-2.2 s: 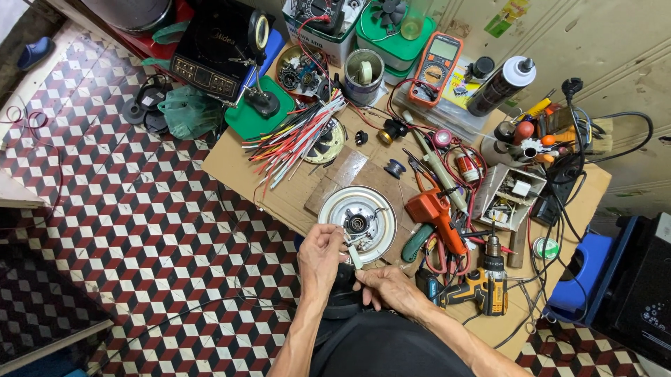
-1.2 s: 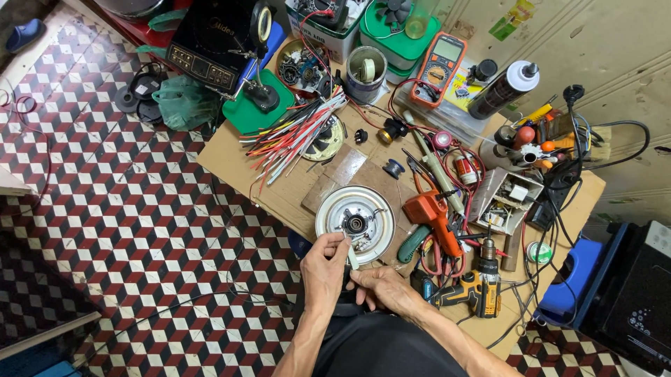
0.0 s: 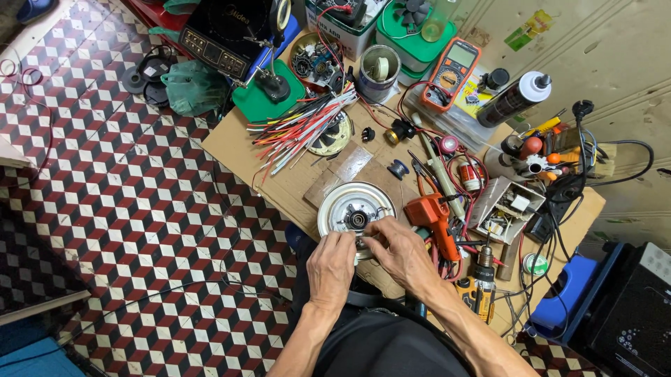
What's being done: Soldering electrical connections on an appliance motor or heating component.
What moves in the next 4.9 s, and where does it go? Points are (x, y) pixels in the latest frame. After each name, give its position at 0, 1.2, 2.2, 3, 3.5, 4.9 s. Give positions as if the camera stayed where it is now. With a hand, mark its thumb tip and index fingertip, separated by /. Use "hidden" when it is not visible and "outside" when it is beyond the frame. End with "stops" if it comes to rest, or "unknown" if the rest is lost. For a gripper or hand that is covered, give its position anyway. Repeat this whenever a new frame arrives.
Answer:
right hand: (366, 242)/(368, 233) (371, 246)/(365, 230) (366, 242)/(367, 232) (456, 231)/(460, 227) (382, 268)/(381, 263) (360, 244)/(359, 243)

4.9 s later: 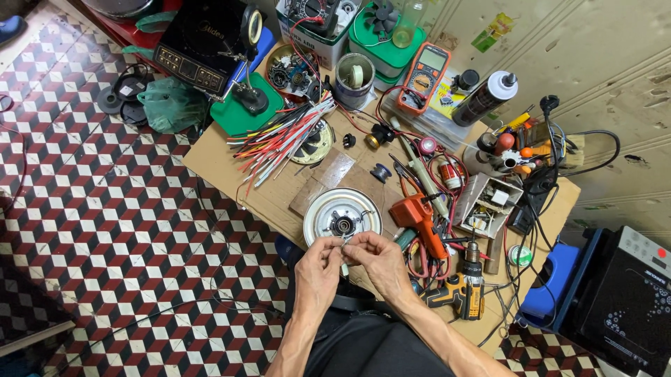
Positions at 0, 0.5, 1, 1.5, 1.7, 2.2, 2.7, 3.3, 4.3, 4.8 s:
orange soldering gun: (413, 215) (413, 215) (413, 215) (413, 215) (413, 215) (416, 213) (430, 214) (560, 226) (520, 221) (515, 218)
blue spool of solder wire: (381, 173) (381, 173) (381, 173) (387, 176) (391, 194) (380, 223) stops
left hand: (338, 250)/(341, 242) (344, 251)/(344, 246) (345, 249)/(346, 247) (345, 250)/(346, 248) (344, 250)/(346, 248) (344, 247)/(344, 248) (342, 249)/(341, 250) (338, 253)/(336, 250) (324, 253)/(323, 253) (334, 254)/(332, 252)
right hand: (348, 249)/(347, 247) (348, 245)/(349, 247) (399, 226)/(393, 232) (388, 224)/(390, 233) (385, 240)/(385, 248) (436, 228)/(437, 229) (437, 235)/(456, 215) (537, 227)/(538, 236) (501, 224)/(501, 228) (493, 221)/(495, 224)

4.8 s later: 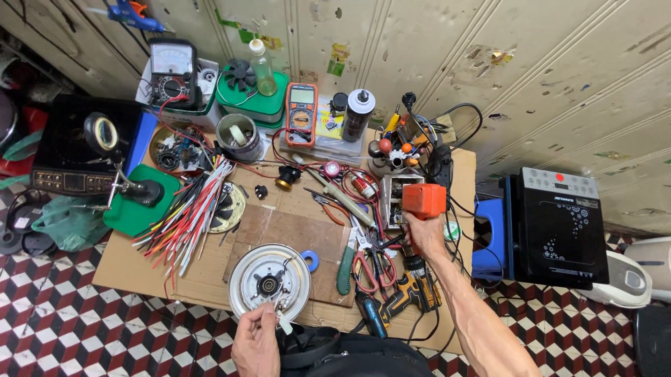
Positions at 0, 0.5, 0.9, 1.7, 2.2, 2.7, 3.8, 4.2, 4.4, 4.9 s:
orange soldering gun: (424, 202) (425, 216) (369, 284) (367, 297) (365, 295) (360, 296) (355, 295) stops
left hand: (269, 311)/(268, 308) (268, 304)/(268, 304) (272, 303)/(272, 303) (278, 298)/(275, 304) (279, 296)/(276, 303) (278, 297)/(276, 304) (274, 297)/(274, 300) stops
right hand: (404, 215)/(407, 216) (400, 228)/(408, 222) (356, 308)/(356, 302) (353, 316)/(355, 305) (352, 316)/(354, 302) (349, 318)/(352, 290) (344, 316)/(346, 289) (342, 315)/(343, 290) (341, 315)/(344, 285) (341, 315)/(343, 291)

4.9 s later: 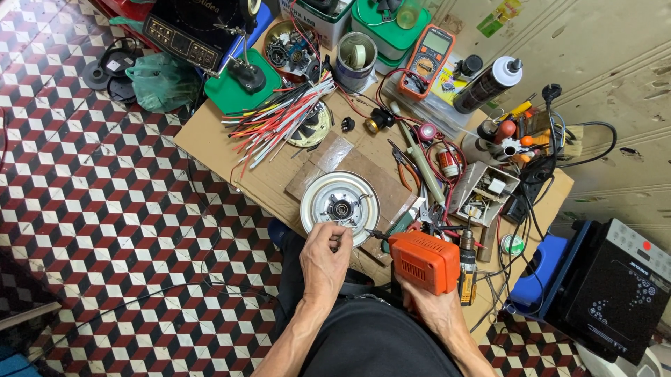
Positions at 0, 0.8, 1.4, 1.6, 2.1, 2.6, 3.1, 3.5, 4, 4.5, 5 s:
orange soldering gun: (425, 262) (420, 248) (435, 251) (432, 251) (432, 255) (432, 260) (429, 269) (422, 268) stops
right hand: (402, 275)/(408, 255) (400, 268)/(403, 264) (408, 274)/(409, 279) (406, 272)/(403, 277) (408, 276)/(404, 279) (409, 281)/(413, 281) (405, 282)/(404, 284) (401, 281)/(401, 282) (399, 280)/(400, 277) (398, 279)/(399, 275) (395, 279)/(399, 261)

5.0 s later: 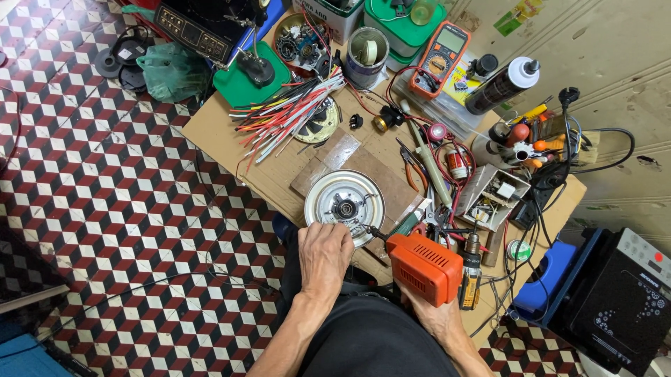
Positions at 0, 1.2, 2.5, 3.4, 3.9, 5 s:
orange soldering gun: (425, 268) (426, 268) (474, 265) (531, 211) (532, 213) (430, 273)
right hand: (402, 279)/(406, 261) (404, 279)/(406, 277) (437, 273)/(444, 266) (504, 213)/(502, 220) (505, 212)/(501, 218) (407, 286)/(408, 270)

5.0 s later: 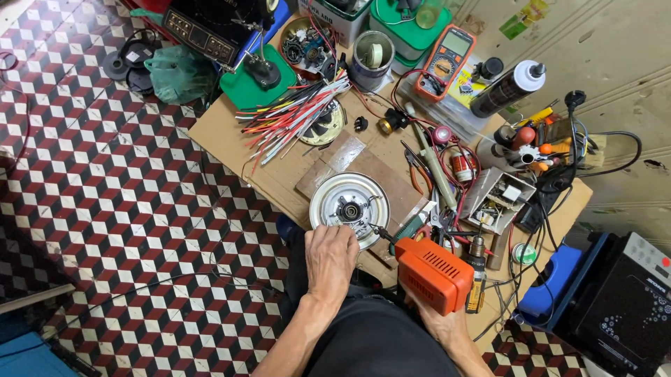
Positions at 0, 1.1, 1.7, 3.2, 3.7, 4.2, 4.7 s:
right hand: (411, 287)/(412, 271) (416, 294)/(399, 281) (401, 285)/(406, 262) (399, 285)/(407, 259) (399, 285)/(405, 260) (400, 285)/(408, 259) (415, 290)/(409, 277)

